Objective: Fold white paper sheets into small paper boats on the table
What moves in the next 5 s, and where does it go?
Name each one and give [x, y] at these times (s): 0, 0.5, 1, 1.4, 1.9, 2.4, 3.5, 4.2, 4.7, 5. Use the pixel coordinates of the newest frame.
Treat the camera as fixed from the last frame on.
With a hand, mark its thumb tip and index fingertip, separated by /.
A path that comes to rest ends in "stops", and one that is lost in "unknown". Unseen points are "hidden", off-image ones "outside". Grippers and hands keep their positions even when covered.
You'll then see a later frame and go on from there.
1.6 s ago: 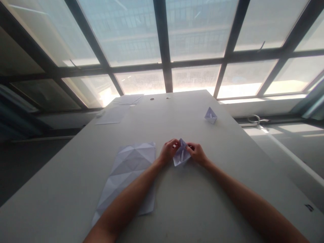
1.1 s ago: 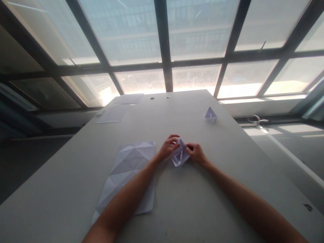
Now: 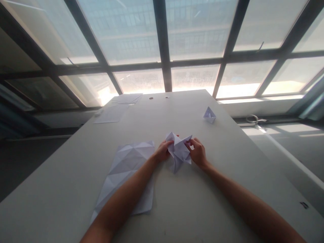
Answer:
white paper boat / creased sheet: [179, 150] [180, 152] [183, 139] [190, 132] [189, 129] [186, 131] [194, 151] [189, 158] [186, 169] [187, 169]
left hand: [175, 142]/[178, 138] [175, 143]/[178, 142] [170, 137]/[172, 136] [176, 140]/[176, 134] [174, 138]/[170, 129] [176, 139]/[176, 135] [187, 159]/[189, 147] [178, 148]/[183, 142] [180, 147]/[179, 138] [178, 144]/[176, 135]
right hand: [187, 143]/[187, 144] [187, 148]/[184, 150] [200, 135]/[197, 137] [205, 132]/[202, 134] [196, 141]/[196, 138] [193, 140]/[193, 138] [206, 139]/[205, 135] [182, 160]/[179, 146] [187, 230]/[172, 206] [203, 157]/[206, 148]

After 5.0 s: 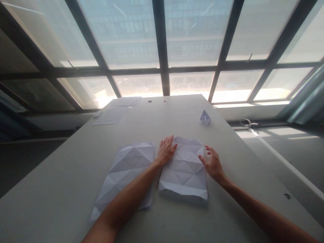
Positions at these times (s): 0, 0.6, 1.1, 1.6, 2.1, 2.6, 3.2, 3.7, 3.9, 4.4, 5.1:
white paper boat / creased sheet: [184, 169] [184, 159] [139, 168] [145, 173] [143, 169] [146, 169] [145, 166] [148, 162] [147, 163] [153, 152] [155, 151]
creased white paper sheets: [126, 174] [126, 174] [126, 174] [126, 174] [126, 174] [115, 197] [140, 204] [142, 201] [144, 200] hidden hidden
left hand: [176, 145]/[174, 137] [173, 139]/[171, 130] [128, 150]/[127, 138] [126, 161]/[124, 149] [128, 164]/[124, 155] unknown
right hand: [200, 157]/[202, 148] [199, 144]/[197, 140] [157, 147]/[153, 141] [155, 151]/[152, 144] [155, 158]/[156, 147] [157, 153]/[157, 143] [156, 153]/[159, 144] [158, 148]/[161, 138] [158, 149]/[160, 137] [166, 144]/[168, 140] [170, 142]/[172, 139]

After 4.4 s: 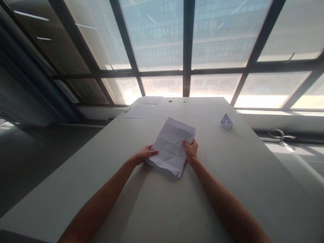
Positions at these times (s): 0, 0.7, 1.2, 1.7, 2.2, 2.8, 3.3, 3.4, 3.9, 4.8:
white paper boat / creased sheet: [172, 146] [173, 146] [163, 160] [158, 157] [146, 159] [141, 165] stops
white paper boat / creased sheet: [226, 122] [226, 122] [226, 122] [226, 122] [226, 122] [226, 122] [226, 122] [226, 122] [227, 122] [189, 139]
left hand: [160, 152]/[160, 149] [155, 149]/[150, 140] [168, 159]/[169, 149] [168, 152]/[167, 143] [181, 135]/[181, 132] [182, 136]/[183, 135] [182, 138]/[183, 135] [183, 138]/[183, 134] [179, 136]/[181, 133] [184, 138]/[184, 133]
right hand: [184, 141]/[187, 138] [189, 139]/[190, 138] [175, 143]/[180, 134] [151, 189]/[149, 174] [143, 206]/[141, 179] [137, 221]/[139, 187] [144, 225]/[146, 200] [143, 229]/[145, 203] [220, 129]/[221, 124] [191, 149]/[192, 153]

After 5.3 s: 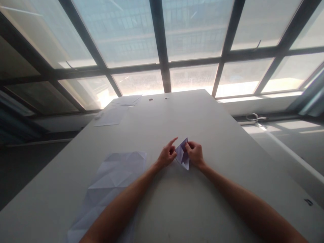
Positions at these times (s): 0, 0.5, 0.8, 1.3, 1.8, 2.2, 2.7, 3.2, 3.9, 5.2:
white paper boat / creased sheet: [183, 154] [184, 154] [179, 148] [181, 143] [180, 143] [180, 143] [181, 141] [182, 139] [184, 141] [195, 145]
left hand: [176, 153]/[178, 137] [173, 148]/[173, 136] [170, 146]/[171, 136] [170, 141]/[169, 135] [170, 140]/[167, 140] [176, 148]/[171, 134] [171, 145]/[166, 130] [169, 142]/[166, 131] [166, 140]/[167, 136] [174, 148]/[175, 142]
right hand: [185, 143]/[183, 147] [196, 137]/[201, 143] [194, 137]/[193, 138] [188, 141]/[186, 142] [189, 140]/[187, 143] [188, 141]/[190, 146] [194, 137]/[195, 142] [197, 136]/[198, 142] [202, 135]/[202, 138] [219, 144]/[217, 140]

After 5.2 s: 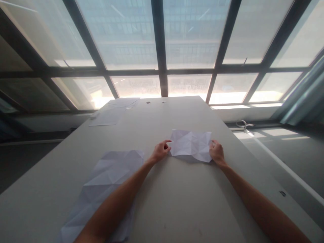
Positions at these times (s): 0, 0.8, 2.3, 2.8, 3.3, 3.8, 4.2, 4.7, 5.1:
white paper boat / creased sheet: [190, 145] [180, 152] [182, 171] [182, 170] stops
left hand: [170, 147]/[172, 142] [179, 156]/[178, 147] [179, 160]/[181, 149] stops
right hand: [211, 144]/[210, 141] [187, 171]/[189, 160] [182, 157]/[181, 147] [186, 157]/[184, 149] [186, 157]/[184, 149] [186, 157]/[184, 149] [187, 157]/[184, 149] [187, 153]/[184, 147] [187, 153]/[184, 148]

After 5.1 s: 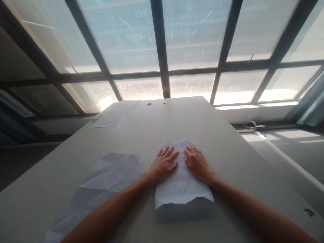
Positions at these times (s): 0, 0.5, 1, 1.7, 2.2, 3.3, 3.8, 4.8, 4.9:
right hand: [187, 157]/[184, 151] [186, 156]/[183, 150] [185, 157]/[184, 148] [183, 154]/[182, 144] [189, 151]/[185, 143] [187, 155]/[182, 145] [185, 156]/[184, 147] [183, 160]/[179, 150] [185, 158]/[181, 149]

